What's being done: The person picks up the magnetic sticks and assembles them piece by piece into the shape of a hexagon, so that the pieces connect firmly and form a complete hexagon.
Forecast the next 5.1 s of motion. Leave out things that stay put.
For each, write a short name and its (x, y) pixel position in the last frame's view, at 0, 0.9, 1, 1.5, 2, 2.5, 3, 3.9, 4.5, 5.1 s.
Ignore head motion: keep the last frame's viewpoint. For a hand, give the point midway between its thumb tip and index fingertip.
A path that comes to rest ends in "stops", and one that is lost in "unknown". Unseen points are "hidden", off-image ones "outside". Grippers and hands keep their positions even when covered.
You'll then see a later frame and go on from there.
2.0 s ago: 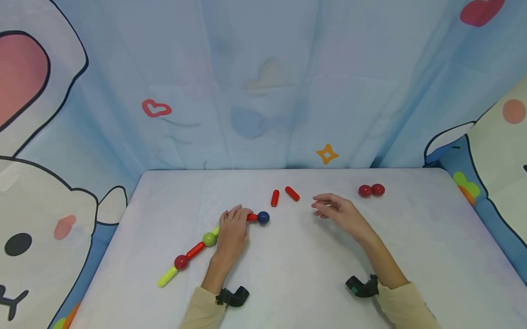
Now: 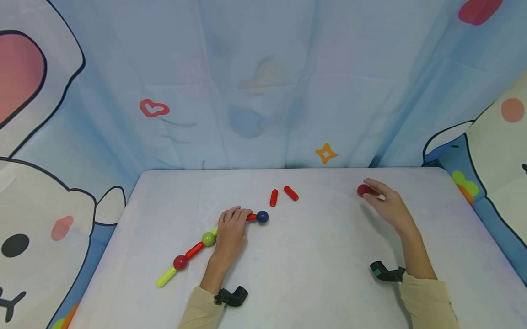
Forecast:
red magnetic stick: (291, 193) (291, 193) (291, 193) (291, 193) (291, 193) (291, 193) (291, 192) (295, 193) (288, 193) (277, 203)
right hand: (375, 185) (374, 185) (372, 185) (350, 191) (329, 195) (309, 188) (308, 193) (312, 191) (305, 191) (294, 202)

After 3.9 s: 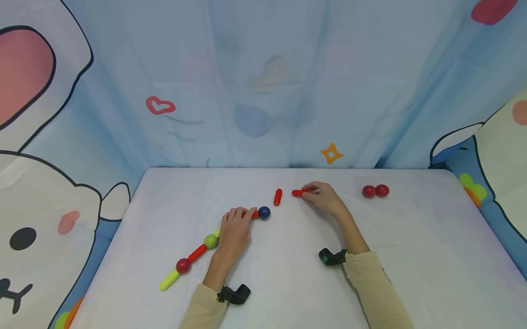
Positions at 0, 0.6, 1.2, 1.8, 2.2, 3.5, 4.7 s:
multicolored magnetic stick-and-ball chain: (211, 241) (206, 243) (205, 244) (203, 246) (202, 245) (197, 247) (192, 253)
red magnetic stick: (300, 193) (293, 192) (281, 203) (276, 207) (271, 210) (262, 213) (254, 212)
right hand: (316, 191) (310, 191) (299, 201) (294, 205) (290, 208) (282, 213) (301, 196)

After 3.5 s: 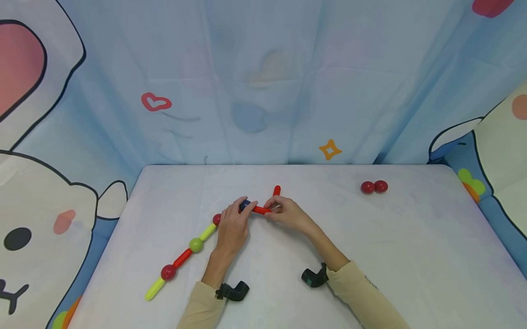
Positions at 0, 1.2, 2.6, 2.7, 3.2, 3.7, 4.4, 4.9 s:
multicolored magnetic stick-and-ball chain: (196, 245) (191, 251) stops
red magnetic stick: (260, 210) (253, 210) stops
red magnetic ball: (367, 187) (367, 187) (367, 187) (367, 187) (367, 186) (368, 184) (357, 187) (346, 181)
right hand: (281, 210) (300, 193) (338, 174) (346, 173) (366, 174) (372, 180) (365, 185) (354, 180)

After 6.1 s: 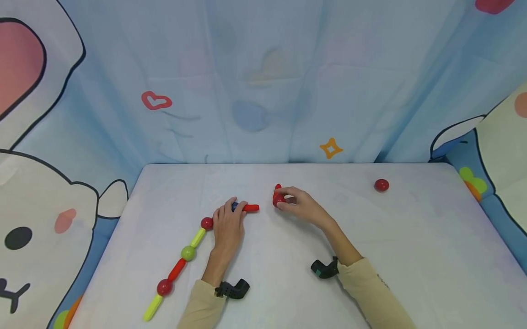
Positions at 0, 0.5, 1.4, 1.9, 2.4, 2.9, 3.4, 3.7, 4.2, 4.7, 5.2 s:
multicolored magnetic stick-and-ball chain: (189, 253) (190, 252) (188, 256) (184, 258) (181, 259) (182, 259) (182, 259) (181, 259) (182, 260) (179, 264) (177, 264)
red magnetic stick: (278, 188) (278, 188) (278, 188) (278, 188) (276, 191) (280, 193) (289, 205) (292, 206) (290, 205) (284, 209) (279, 211)
red magnetic ball: (278, 199) (271, 209) (269, 211) (262, 207) (259, 208) stops
left hand: (262, 206) (263, 206) (272, 211) (267, 208) (266, 208) (268, 209) (269, 210) (268, 209) (274, 209) stops
right hand: (291, 198) (284, 207) (282, 210) (288, 201) (291, 202) (292, 204) (302, 205) (305, 206) (302, 207) (296, 212) (291, 213)

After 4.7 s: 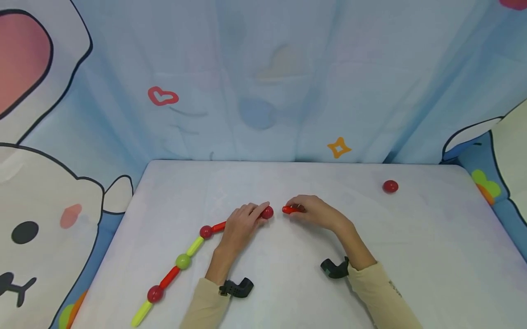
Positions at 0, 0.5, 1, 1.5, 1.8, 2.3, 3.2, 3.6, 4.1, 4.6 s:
multicolored magnetic stick-and-ball chain: (184, 261) (181, 261) (181, 262) (182, 262) (179, 263) (175, 264) (171, 266) stops
red magnetic stick: (291, 209) (285, 211) (281, 213) (282, 213) (277, 214) (270, 210) (264, 210) stops
red magnetic ball: (267, 212) (264, 210) (264, 209) (266, 211) (263, 211) (253, 203) (248, 203) stops
red magnetic ball: (390, 186) (390, 186) (390, 186) (390, 186) (390, 186) (390, 186) (387, 186) (386, 186) (374, 188) (309, 185)
left hand: (283, 211) (279, 209) (280, 209) (284, 210) (282, 209) (277, 207) (274, 207) stops
right hand: (302, 212) (297, 213) (293, 215) (294, 214) (292, 216) (300, 208) (378, 171) (392, 180) (380, 185) (321, 185)

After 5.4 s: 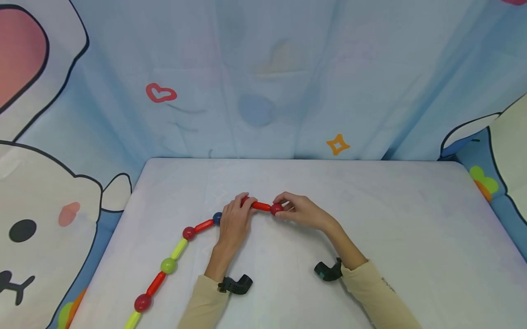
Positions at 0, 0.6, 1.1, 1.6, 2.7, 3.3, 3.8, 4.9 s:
multicolored magnetic stick-and-ball chain: (169, 265) (170, 265) (173, 264) (178, 260) (219, 242) (223, 242) (226, 241) (245, 231)
red magnetic stick: hidden hidden hidden (244, 208) (257, 194) (257, 194) (257, 193) (262, 190)
red magnetic stick: (261, 207) (263, 208) (267, 208) (273, 205) (283, 197) (282, 201) (281, 203) (286, 200)
red magnetic ball: (245, 200) (246, 201) (253, 206) (258, 202) (271, 189) (271, 191) (272, 192) (276, 188)
red magnetic ball: (277, 209) (278, 211) (282, 211) (288, 207) (297, 204) (295, 209) stops
left hand: (271, 203) (272, 204) (267, 205) (238, 217) (237, 209) (240, 210) (240, 205) (252, 219)
right hand: (289, 210) (288, 211) (291, 212) (298, 209) (306, 206) (305, 210) (302, 215) (306, 212)

